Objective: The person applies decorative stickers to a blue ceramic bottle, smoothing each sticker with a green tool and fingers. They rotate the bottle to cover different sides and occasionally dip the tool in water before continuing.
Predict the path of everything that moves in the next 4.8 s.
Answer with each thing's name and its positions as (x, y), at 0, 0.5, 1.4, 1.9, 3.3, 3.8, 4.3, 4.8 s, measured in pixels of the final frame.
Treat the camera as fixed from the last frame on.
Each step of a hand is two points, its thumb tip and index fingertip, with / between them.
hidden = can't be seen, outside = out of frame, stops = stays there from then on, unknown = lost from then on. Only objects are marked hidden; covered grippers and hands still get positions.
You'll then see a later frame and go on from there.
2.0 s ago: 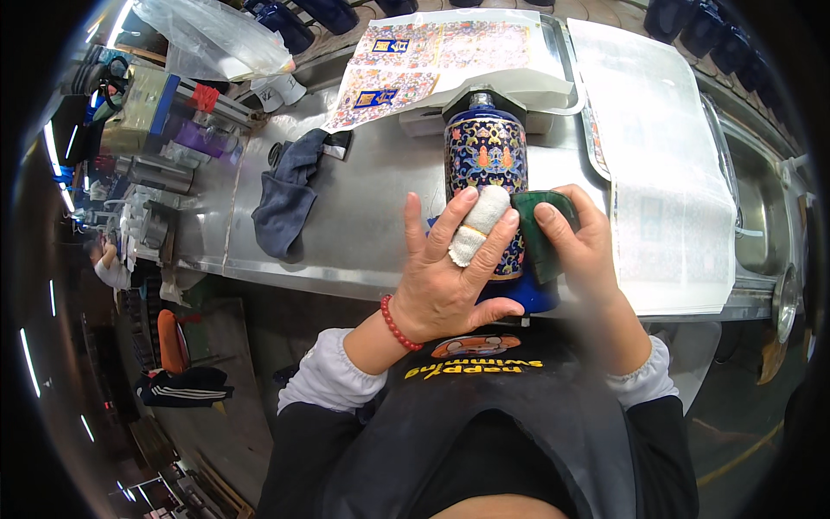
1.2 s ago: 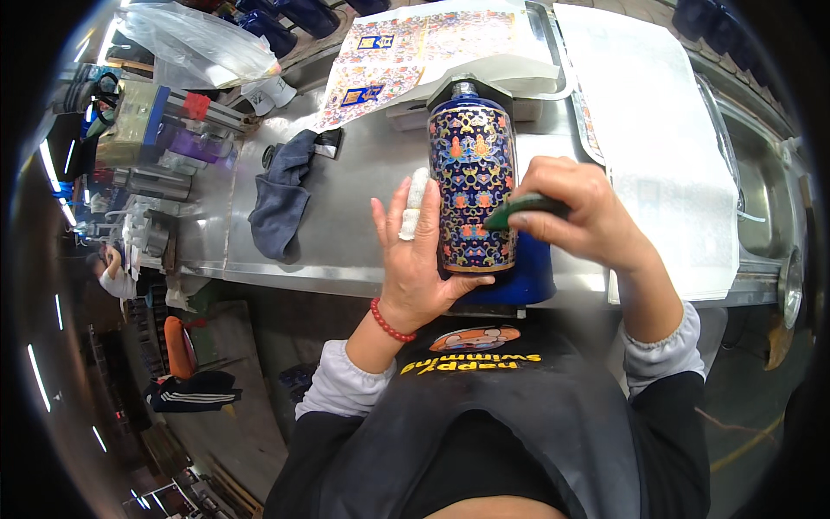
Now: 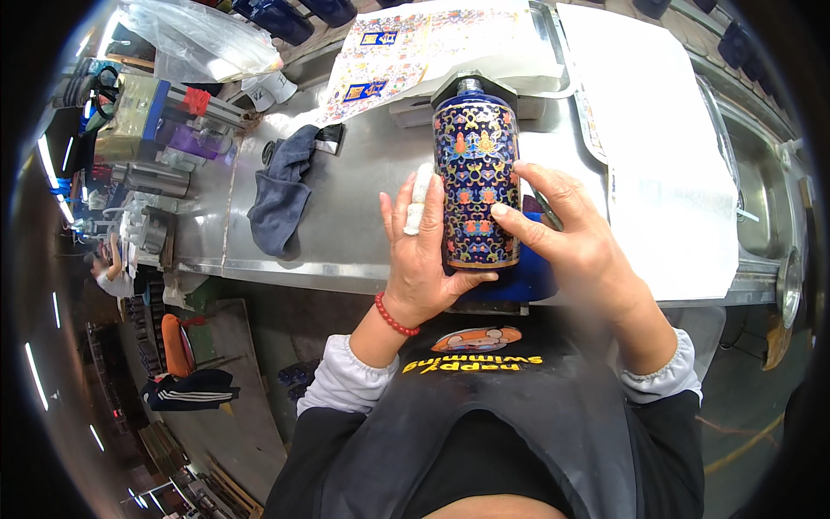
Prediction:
green squeegee card: (547, 211) (544, 193) (499, 252) (497, 229) (554, 255) (549, 248) (543, 240) (533, 242)
right hand: (534, 243)/(504, 210) (545, 207)/(535, 180) (522, 251)/(517, 241) (525, 249)/(518, 242) (544, 263)/(551, 247) (545, 239)/(547, 231) (560, 198)/(548, 197) (543, 202)/(533, 200)

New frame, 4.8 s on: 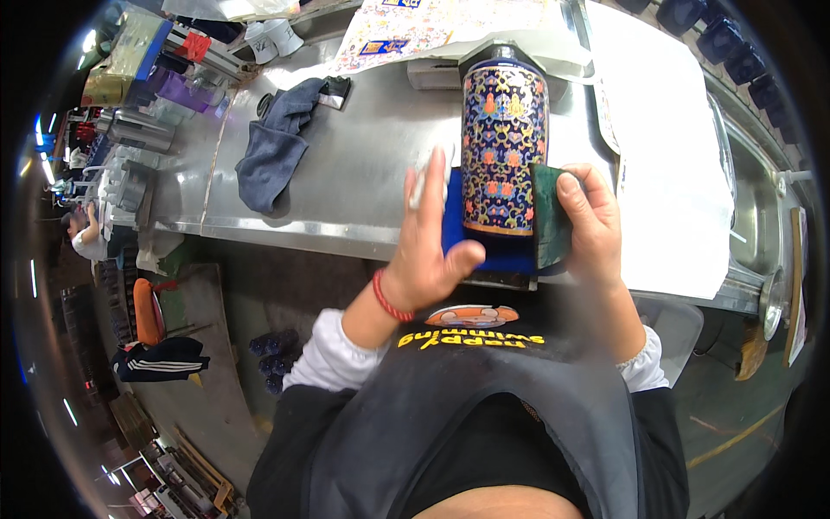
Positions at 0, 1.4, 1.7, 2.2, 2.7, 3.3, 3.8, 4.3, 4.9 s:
blue ceramic bottle with floral decal: (503, 145) (504, 146) (507, 134) (505, 126) (508, 149) stops
green squeegee card: (550, 217) (552, 214) (560, 217) (583, 207) (559, 154) hidden hidden hidden hidden
left hand: (490, 256)/(440, 150) (515, 287)/(540, 210) (514, 237)/(546, 170) (515, 236)/(544, 184) (503, 200)/(490, 109) (518, 216)/(496, 115) (521, 227)/(503, 113) (518, 206)/(486, 86) (520, 183)/(490, 91)
right hand: (565, 178)/(553, 176) (566, 177)/(555, 179) (579, 177)/(567, 179) (584, 185)/(582, 175) (536, 186)/(524, 128) (546, 176)/(526, 128) (557, 170)/(534, 121) (568, 143)/(541, 85) (556, 146)/(520, 88)

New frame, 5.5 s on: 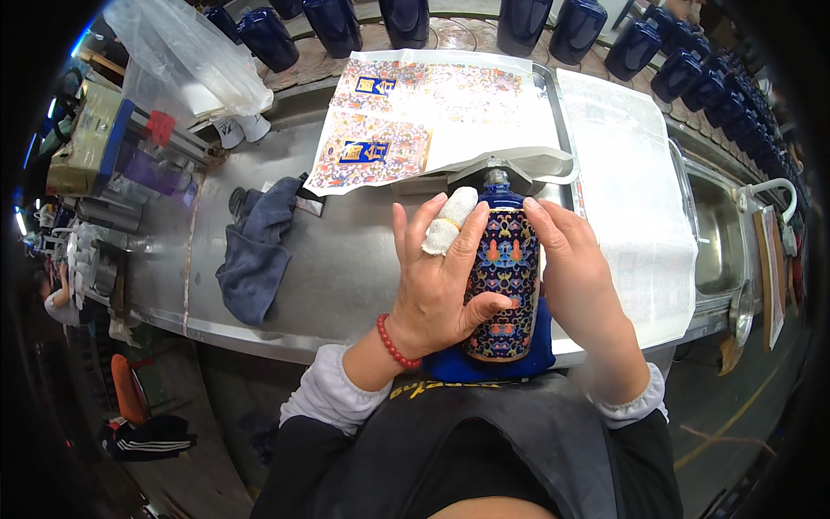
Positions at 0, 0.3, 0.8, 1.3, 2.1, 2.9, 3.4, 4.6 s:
blue ceramic bottle with floral decal: (501, 271) (503, 272) (504, 271) (513, 272) (512, 255) (502, 262) (503, 262) (497, 267)
green squeegee card: hidden hidden hidden hidden hidden (577, 225) (547, 287) (547, 354)
left hand: (517, 310)/(482, 210) (528, 313)/(495, 209) (523, 315)/(488, 216) (552, 342)/(515, 220) (504, 333)/(501, 270) (492, 321)/(482, 259) (493, 320)/(469, 250) (492, 345)/(457, 260)
right hand: (548, 258)/(526, 204) (549, 262)/(529, 209) (545, 262)/(529, 209) (544, 259)/(530, 207) (576, 238)/(566, 195) (579, 223)/(580, 207) (539, 278)/(534, 266) (534, 367)/(524, 353)

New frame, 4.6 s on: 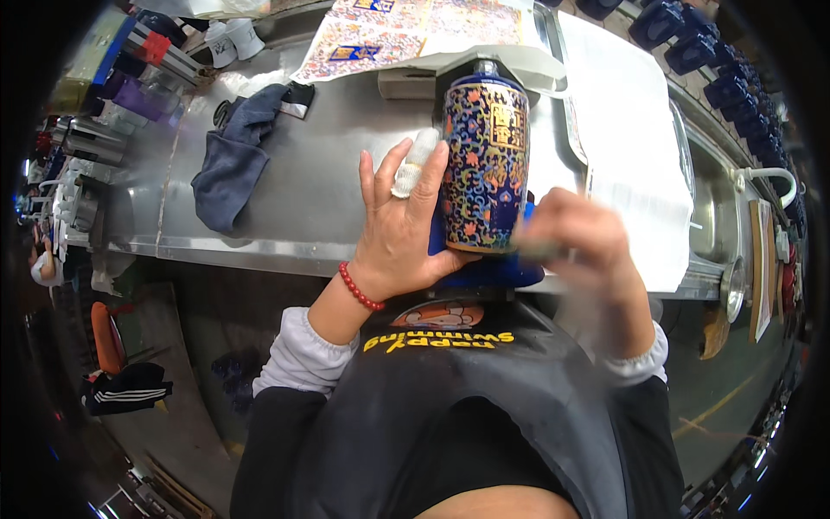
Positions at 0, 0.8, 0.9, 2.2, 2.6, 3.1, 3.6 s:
green squeegee card: (538, 249) (555, 236) (556, 233) (551, 237) (538, 234) stops
left hand: (475, 253)/(441, 144) (477, 249)/(429, 133) (481, 265)/(440, 139) (474, 260)/(428, 151) (454, 265)/(486, 246) (471, 265)/(492, 245) (465, 268)/(486, 249)
right hand: (523, 269)/(512, 240) (548, 243)/(554, 232) (547, 239)/(556, 226) (535, 254)/(530, 224) (511, 253)/(515, 212) stops

